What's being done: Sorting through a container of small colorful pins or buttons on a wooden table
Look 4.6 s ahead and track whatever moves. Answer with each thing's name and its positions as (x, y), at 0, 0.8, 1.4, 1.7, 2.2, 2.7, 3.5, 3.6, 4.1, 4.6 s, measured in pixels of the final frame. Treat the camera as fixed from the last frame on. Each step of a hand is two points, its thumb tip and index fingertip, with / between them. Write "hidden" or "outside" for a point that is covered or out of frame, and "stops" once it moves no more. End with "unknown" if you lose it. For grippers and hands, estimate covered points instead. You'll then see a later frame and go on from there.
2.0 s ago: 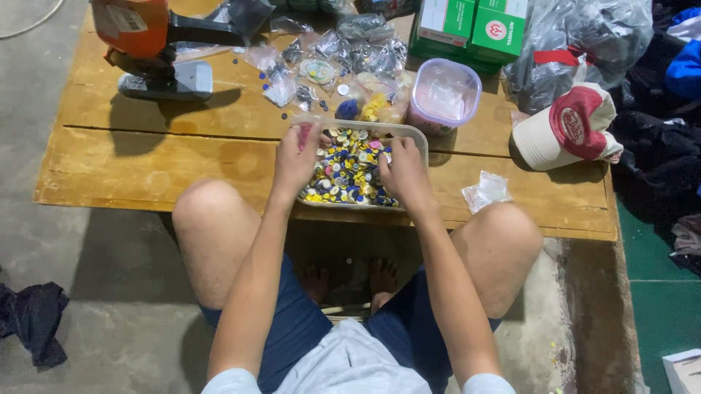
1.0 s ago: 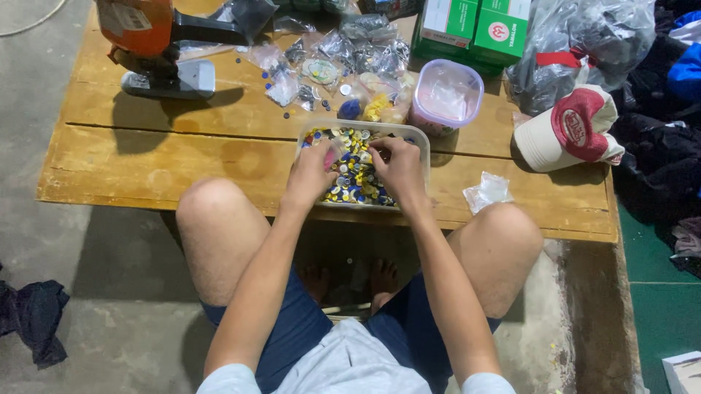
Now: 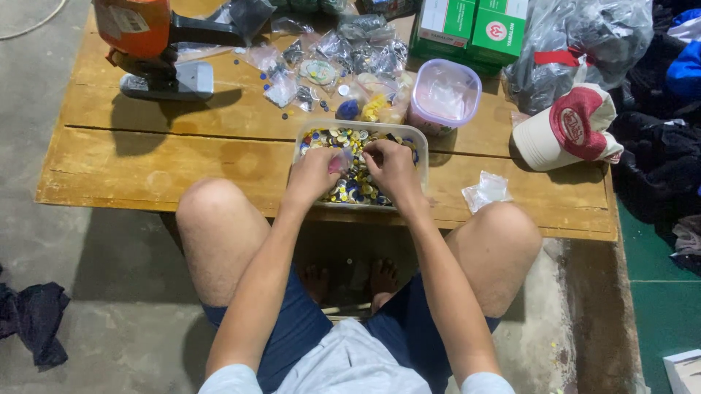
small clear bag of pink buttons: (337, 162) (331, 147) (327, 144) (330, 145) (330, 146) (330, 146) (341, 148) (341, 147) (342, 154) (329, 138)
pink button: hidden (353, 155) (359, 147) (362, 151) hidden hidden (357, 140) hidden hidden hidden
left hand: (336, 174)/(342, 164) (350, 155)/(346, 145) (346, 147)/(342, 141) (348, 146)/(344, 145) (349, 147)/(343, 146) (349, 147)/(343, 146) (360, 150)/(359, 136) (359, 146)/(358, 134) (345, 153)/(342, 167) (328, 129)/(331, 144)
right hand: (366, 154)/(362, 148) (355, 159)/(352, 152) (360, 152)/(359, 143) (363, 151)/(360, 138) (363, 151)/(359, 140) (364, 150)/(358, 140) (360, 142)/(360, 132) (362, 139)/(358, 132) (361, 170)/(387, 160) (357, 162)/(338, 145)

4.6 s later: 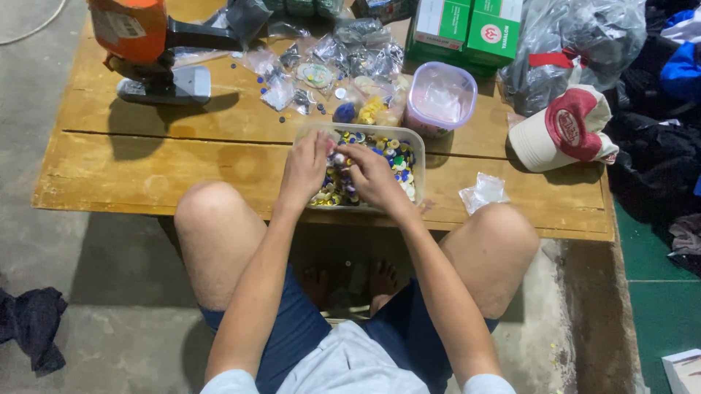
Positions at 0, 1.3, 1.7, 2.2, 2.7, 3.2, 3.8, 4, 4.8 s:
small clear bag of pink buttons: (325, 141) (325, 141) (316, 141) (318, 162) (335, 153) (334, 147) (333, 147) (331, 147) (326, 147)
left hand: (324, 132)/(327, 148) (322, 127)/(331, 147) (329, 145)/(322, 140) (331, 166)/(323, 169) (349, 156)/(340, 162) (350, 147)/(351, 159) (350, 133)/(347, 161) (349, 136)/(348, 166) (341, 141)/(347, 149)
right hand: (353, 165)/(334, 148) (367, 164)/(380, 143) (363, 179)/(372, 151) (354, 207)/(386, 157) (353, 191)/(376, 149) (355, 184)/(370, 156) (373, 173)/(376, 147) (370, 169)/(369, 147) (382, 162)/(383, 149)

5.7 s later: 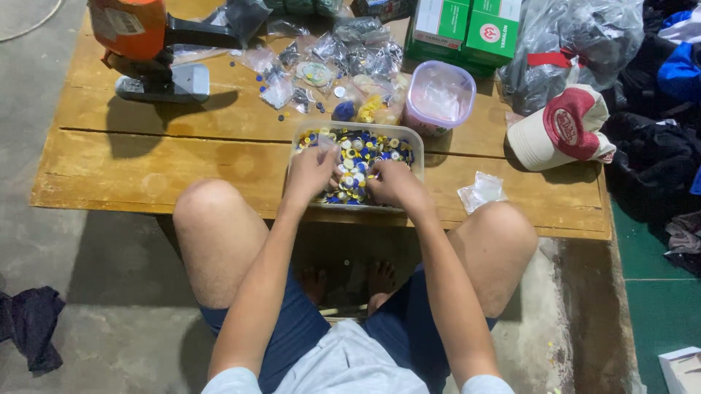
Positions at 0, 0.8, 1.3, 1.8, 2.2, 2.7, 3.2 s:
small clear bag of pink buttons: (326, 148) (347, 156) (363, 96) (349, 103) stops
yellow button: hidden hidden (386, 93) (376, 97) (440, 101) hidden hidden
left hand: (340, 150)/(341, 169) (356, 146)/(356, 150) (353, 174)/(345, 148) (355, 161)/(342, 152) stops
right hand: (371, 180)/(369, 180) (357, 145)/(358, 144) (369, 85)/(375, 84) (372, 95)/(374, 87) (440, 100)/(439, 94) (398, 121)/(393, 115) (439, 102)/(438, 99)

